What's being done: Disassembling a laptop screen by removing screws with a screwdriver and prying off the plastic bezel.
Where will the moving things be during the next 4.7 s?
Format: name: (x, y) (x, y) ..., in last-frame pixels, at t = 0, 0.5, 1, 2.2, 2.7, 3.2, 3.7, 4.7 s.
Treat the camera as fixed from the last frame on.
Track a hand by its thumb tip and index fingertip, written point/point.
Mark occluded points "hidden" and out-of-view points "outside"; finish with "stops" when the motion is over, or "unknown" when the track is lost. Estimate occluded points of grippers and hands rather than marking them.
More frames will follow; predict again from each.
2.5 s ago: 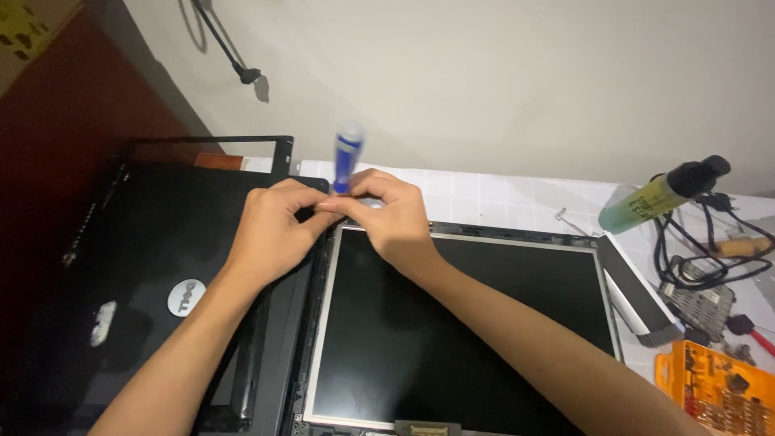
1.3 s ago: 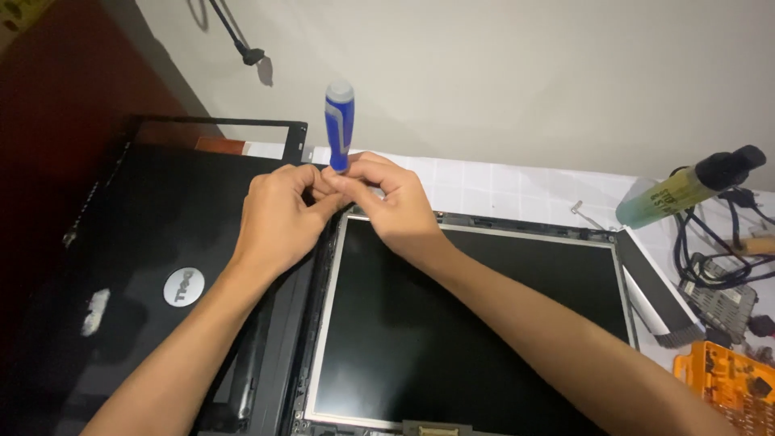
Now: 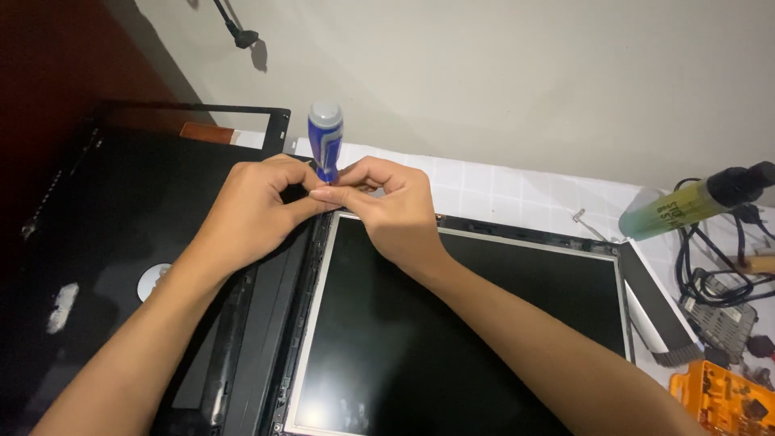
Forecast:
blue and grey screwdriver: (326, 150) (319, 138) (316, 128) (306, 140) (308, 127) (280, 125) (348, 109) (313, 111)
left hand: (328, 203)/(324, 200) (336, 202)/(320, 198) (325, 167)/(341, 138) (330, 172)/(333, 112) (318, 164)/(310, 125) (321, 156)/(300, 121) (330, 183)/(324, 138) (311, 153)/(320, 138)
right hand: (319, 188)/(326, 188) (325, 182)/(321, 185) (322, 185)/(323, 188) (328, 186)/(319, 187) (326, 183)/(310, 186) (316, 196)/(312, 182) (329, 175)/(319, 172) (321, 175)/(311, 164)

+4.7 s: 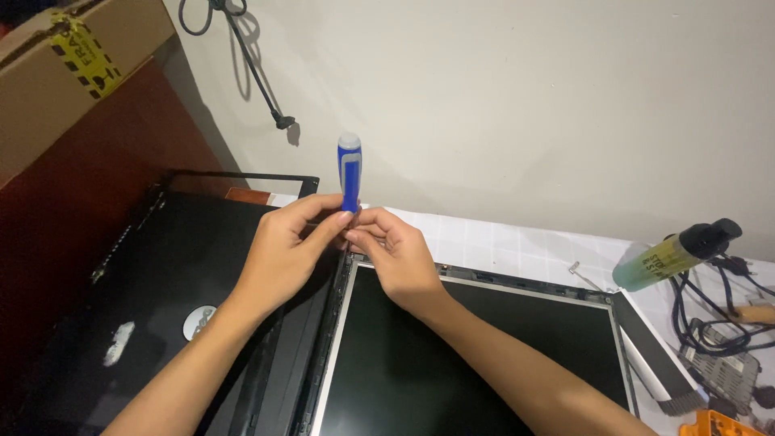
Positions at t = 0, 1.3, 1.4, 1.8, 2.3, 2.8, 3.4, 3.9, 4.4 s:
blue and grey screwdriver: (350, 182) (339, 200) (349, 193) (342, 190) (341, 180) (364, 183) (361, 182) (366, 207) (339, 191)
left hand: (349, 214)/(355, 202) (373, 228)/(361, 212) (369, 227)/(366, 205) (357, 224)/(348, 205) (358, 229)/(349, 229) (359, 236)/(359, 225) (356, 240)/(356, 227) (355, 242)/(359, 234) (352, 237)/(345, 232)
right hand: (353, 231)/(344, 223) (345, 240)/(337, 239) (348, 236)/(336, 239) (348, 237)/(337, 227) (349, 237)/(344, 230) (356, 243)/(349, 239) (349, 254)/(353, 252) (345, 251)/(357, 251) (353, 254)/(359, 257)

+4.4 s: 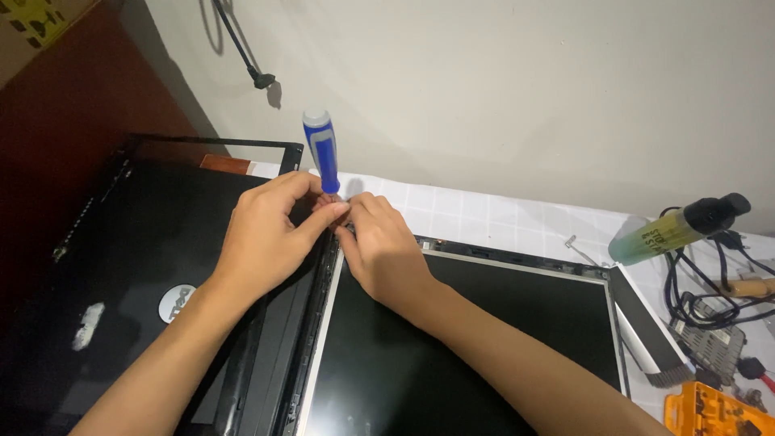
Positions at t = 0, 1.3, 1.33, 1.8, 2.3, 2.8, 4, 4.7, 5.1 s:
blue and grey screwdriver: (323, 159) (286, 212) (304, 234) (321, 328) (229, 359) (217, 381) (222, 410) (224, 404) (200, 420)
tiny screw: hidden (470, 277) (499, 288) (715, 419) hidden hidden hidden hidden hidden
left hand: (338, 210)/(331, 204) (350, 258)/(364, 273) (356, 276)/(371, 287) (362, 340)/(374, 338) (302, 391)/(321, 384) outside/(284, 417) (274, 432)/outside (278, 428)/outside outside/(278, 419)
right hand: (340, 227)/(346, 230) (472, 285)/(472, 279) (501, 293)/(504, 289) (727, 426)/(717, 432) (687, 404)/(673, 385) outside outside outside/(227, 406) outside

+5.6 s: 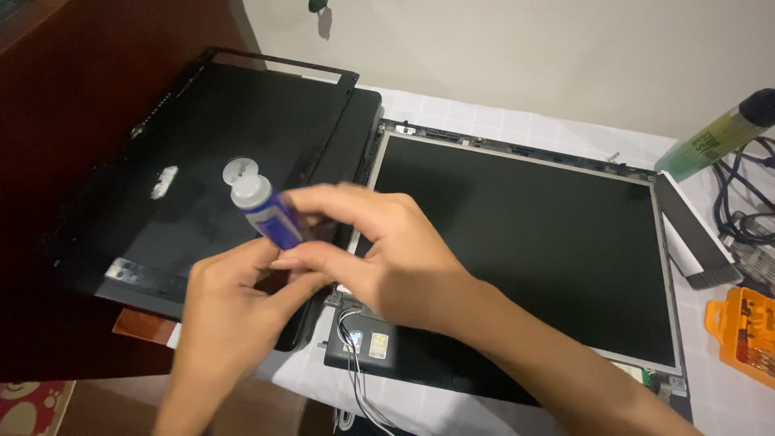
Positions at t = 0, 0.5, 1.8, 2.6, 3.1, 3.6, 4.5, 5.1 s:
blue and grey screwdriver: (274, 219) (272, 224) (276, 214) (282, 209) (284, 210) (262, 212) (297, 219) (268, 219)
left hand: (329, 274)/(308, 276) (326, 267)/(291, 292) (325, 270)/(318, 264) (321, 275)/(319, 273) (326, 284)/(329, 263) (320, 276)/(323, 261) (334, 284)/(326, 266) (316, 275)/(281, 296)
right hand: (284, 262)/(270, 214) (283, 268)/(272, 229) (278, 264)/(273, 225) (296, 244)/(317, 267) (289, 256)/(280, 232) (288, 261)/(269, 215) (284, 271)/(280, 250) (281, 294)/(300, 246)

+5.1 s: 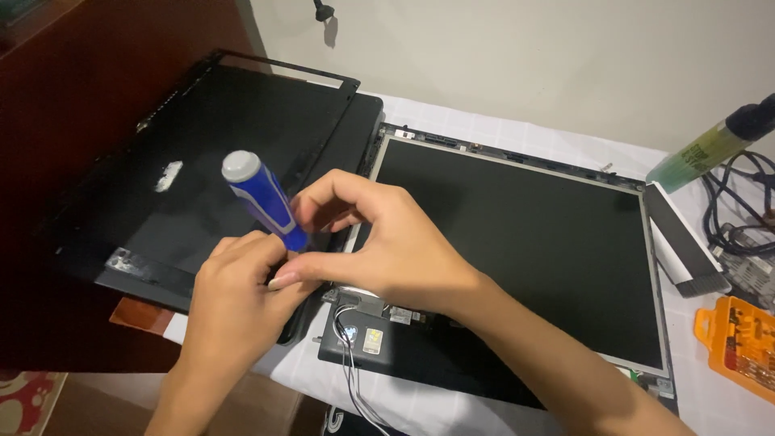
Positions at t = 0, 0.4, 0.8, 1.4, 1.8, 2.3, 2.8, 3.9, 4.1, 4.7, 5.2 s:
blue and grey screwdriver: (270, 206) (274, 203) (275, 223) (338, 197) (363, 177) (314, 190) (299, 200) (327, 172) (372, 146) (601, 238) (647, 286)
left hand: (313, 269)/(279, 288) (324, 286)/(320, 263) (298, 283)/(316, 260) (321, 282)/(316, 250) (321, 272)/(332, 266) (318, 271)/(318, 272) (321, 270)/(322, 270) (328, 274)/(314, 274) (326, 267)/(319, 264) (499, 263)/(499, 264) (600, 284)/(604, 296)
right hand: (280, 277)/(300, 234) (293, 248)/(286, 233) (267, 288)/(277, 228) (294, 233)/(291, 215) (317, 212)/(320, 220) (286, 239)/(289, 223) (296, 244)/(275, 229) (296, 216)/(307, 202) (339, 179)/(335, 162) (525, 269)/(577, 259) (590, 292)/(621, 295)

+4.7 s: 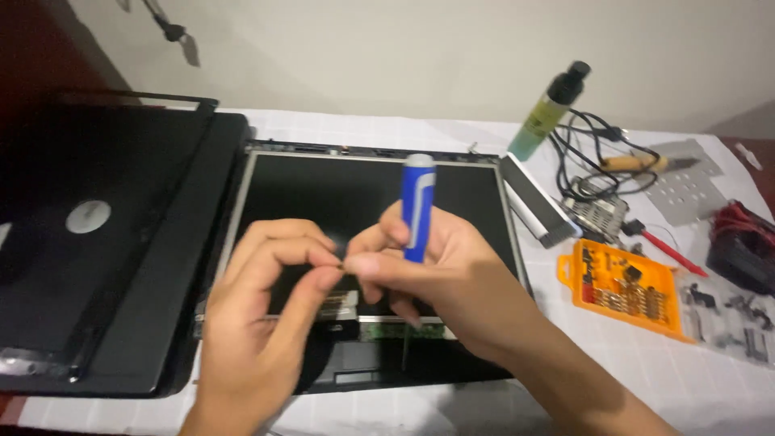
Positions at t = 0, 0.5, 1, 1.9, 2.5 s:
blue and grey screwdriver: (417, 220) (478, 253) (625, 240) (666, 250) (504, 298)
left hand: (328, 265)/(331, 265) (426, 262)/(434, 272) (291, 226)/(302, 214) (294, 293)/(306, 275) (346, 339)/(340, 275)
right hand: (355, 265)/(403, 244) (431, 270)/(461, 265) (573, 267)/(594, 263) (601, 260)/(650, 267) (468, 335)/(479, 296)

